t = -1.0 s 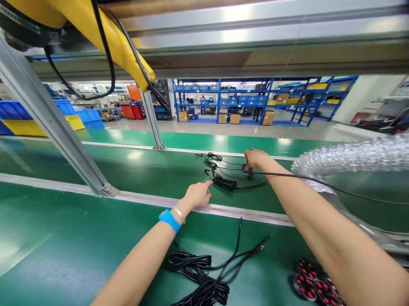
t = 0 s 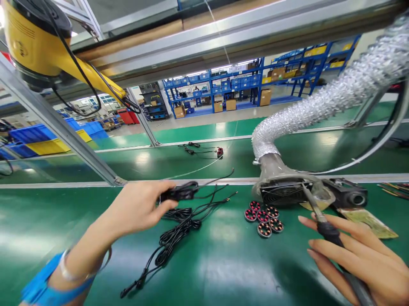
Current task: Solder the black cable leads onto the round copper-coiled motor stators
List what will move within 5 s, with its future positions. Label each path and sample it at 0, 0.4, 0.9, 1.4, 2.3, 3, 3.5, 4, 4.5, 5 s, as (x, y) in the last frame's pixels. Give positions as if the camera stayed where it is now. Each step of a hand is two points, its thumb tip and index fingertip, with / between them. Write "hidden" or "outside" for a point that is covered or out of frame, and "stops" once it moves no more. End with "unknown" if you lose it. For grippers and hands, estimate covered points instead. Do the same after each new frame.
soldering iron: (295, 228) (331, 262) (332, 272) (302, 267) (308, 283) (309, 286) (310, 288) (311, 290) (316, 286) (321, 282)
coiled black cable: (180, 194) (198, 273) (196, 269) (196, 269) (196, 269) (196, 269) (196, 269) (196, 269) (196, 269) (202, 282)
coiled black cable: (185, 189) (200, 266) stops
round copper-coiled stator: (264, 229) (264, 229) (280, 236) (283, 259) (292, 280) (290, 279) (292, 282) (291, 281) (300, 277) (303, 275)
thin silver solder wire: (192, 172) (200, 187) (253, 190) (242, 192) (237, 199) (232, 197) (237, 194) (243, 190) (226, 177) (221, 182)
left hand: (174, 204)/(175, 191) (184, 276)/(196, 254) (275, 242)/(279, 232) (266, 252)/(268, 253) (281, 269)/(278, 276) (295, 292)/(284, 297) (292, 281)/(283, 292) (285, 277)/(277, 287) (247, 226)/(241, 232) (229, 238)/(226, 242)

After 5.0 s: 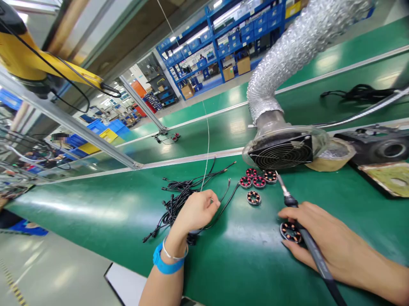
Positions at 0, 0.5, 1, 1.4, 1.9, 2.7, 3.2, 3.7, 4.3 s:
soldering iron: (307, 238) (324, 241) (323, 243) (316, 240) (317, 247) (312, 245) (312, 249) (310, 235) (373, 221)
coiled black cable: (193, 235) (189, 238) (192, 251) (194, 250) (187, 242) (187, 240) (189, 239) (190, 236) (191, 234)
round copper-coiled stator: (291, 232) (290, 231) (293, 236) (287, 227) (285, 230) (283, 228) (284, 229) (288, 228) (288, 228)
thin silver solder wire: (208, 153) (236, 162) (237, 145) (230, 150) (230, 157) (225, 163) (228, 161) (228, 164) (230, 164)
left hand: (216, 202)/(214, 206) (254, 243)/(249, 246) (281, 228)/(285, 242) (280, 224)/(279, 235) (276, 223)/(273, 236) (278, 231)/(275, 242) (282, 228)/(275, 237) (272, 215)/(270, 223) (273, 215)/(270, 223)
right hand: (291, 239)/(280, 218) (298, 239)/(293, 219) (298, 238)/(296, 233) (287, 235)/(290, 226) (286, 241)/(286, 238) (295, 236)/(282, 231) (292, 231)/(282, 230) (292, 220)/(280, 213) (328, 214)/(318, 210)

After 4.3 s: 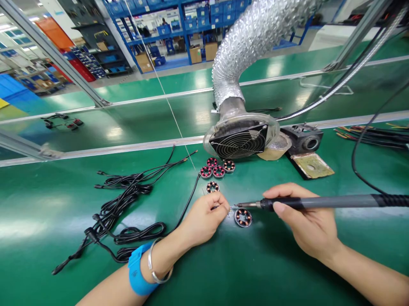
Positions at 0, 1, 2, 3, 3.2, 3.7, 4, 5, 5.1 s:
soldering iron: (304, 203) (303, 224) (288, 228) (264, 229) (262, 228) (277, 234) (312, 231) (309, 236) (312, 236)
right hand: (274, 201)/(267, 198) (274, 218)/(265, 213) (260, 213)/(249, 202) (241, 219)/(232, 210) (243, 217)/(232, 209) (253, 216)/(240, 207) (282, 227)/(267, 218) (282, 234)/(269, 227) (284, 234)/(271, 226)

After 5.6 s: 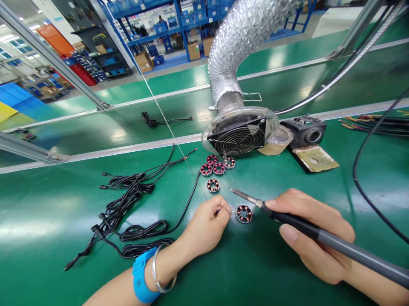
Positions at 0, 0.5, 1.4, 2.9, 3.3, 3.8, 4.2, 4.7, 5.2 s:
soldering iron: (310, 231) (263, 233) (266, 236) (312, 237) (321, 241) (313, 235) (265, 226) (263, 227) (264, 223)
round copper-coiled stator: (243, 214) (243, 215) (241, 218) (243, 214) (243, 214) (243, 214) (243, 214) (246, 219) (247, 229)
left hand: (229, 207)/(227, 217) (231, 209)/(229, 227) (234, 212)/(226, 223) (232, 212)/(228, 223) (232, 212)/(228, 223) (234, 212)/(230, 223) (225, 215)/(224, 220) (233, 222)/(234, 229) (233, 222)/(240, 231)
right hand: (283, 225)/(268, 207) (244, 216)/(233, 217) (245, 224)/(234, 218) (282, 234)/(270, 232) (290, 239)/(276, 232) (276, 221)/(262, 205) (246, 223)/(240, 212) (250, 225)/(239, 221) (247, 223)/(235, 215)

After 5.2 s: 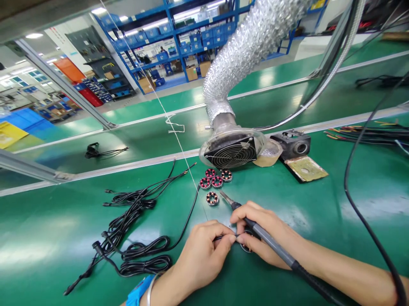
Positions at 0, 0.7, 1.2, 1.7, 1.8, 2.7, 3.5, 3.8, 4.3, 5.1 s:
soldering iron: (262, 235) (258, 241) (260, 243) (254, 241) (253, 242) (261, 237) (262, 239) (259, 243) (256, 246) (274, 230)
coiled black cable: (147, 247) (147, 247) (147, 247) (147, 247) (147, 247) (147, 247) (147, 247) (147, 247) (147, 247) (157, 242)
round copper-coiled stator: (247, 241) (248, 238) (248, 240) (266, 281) stops
round copper-coiled stator: (212, 198) (212, 198) (212, 198) (235, 228) (233, 229) (237, 224) (239, 225) (237, 230) (235, 235) (246, 226)
thin silver solder wire: (189, 168) (188, 169) (190, 164) (192, 165) (182, 172) (176, 174) (197, 168) (176, 175) (185, 173) (194, 163)
left hand: (233, 234)/(240, 244) (231, 237)/(231, 252) (210, 224)/(223, 221) (227, 228)/(231, 226) (230, 230)/(227, 226) (231, 227)/(223, 233) (228, 229)/(223, 236) (227, 224)/(223, 233) (229, 224)/(223, 233) (226, 235)/(223, 240)
right hand: (246, 235)/(234, 228) (247, 240)/(230, 232) (247, 245)/(233, 234) (242, 234)/(230, 224) (242, 236)/(227, 227) (244, 233)/(235, 221) (246, 233)/(235, 224) (248, 237)/(233, 227) (248, 241)/(229, 229) (248, 223)/(245, 214)

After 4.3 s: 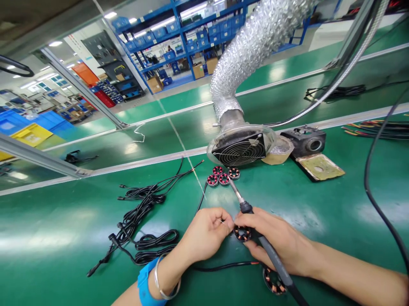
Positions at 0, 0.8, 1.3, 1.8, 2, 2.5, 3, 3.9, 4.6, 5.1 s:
soldering iron: (265, 243) (283, 228) (284, 231) (285, 230) (283, 229) (270, 240) (277, 230) (275, 234) (277, 223) (307, 205)
coiled black cable: (157, 240) (167, 235) (165, 241) (166, 242) (166, 242) (162, 241) (160, 241) (161, 239) (160, 236) (160, 235)
round copper-coiled stator: (242, 232) (253, 223) (251, 225) (251, 225) (251, 225) (251, 224) (251, 223) (250, 222) (255, 221) (255, 221)
thin silver solder wire: (193, 170) (201, 160) (191, 164) (196, 162) (194, 164) (198, 163) (191, 166) (193, 165) (197, 162) (196, 163)
left hand: (236, 221)/(231, 230) (234, 231)/(231, 236) (246, 225)/(240, 241) (247, 219)/(244, 236) (244, 216)/(242, 231) (241, 218)/(239, 230) (238, 219)/(238, 228) (243, 216)/(239, 226) (238, 209)/(238, 217) (238, 209)/(239, 218)
right hand: (256, 238)/(236, 225) (256, 220)/(253, 211) (259, 230)/(253, 215) (257, 227)/(252, 209) (254, 221)/(251, 206) (250, 227)/(241, 221) (252, 215)/(244, 211) (252, 216)/(242, 214) (257, 209)/(244, 198) (281, 203)/(273, 202)

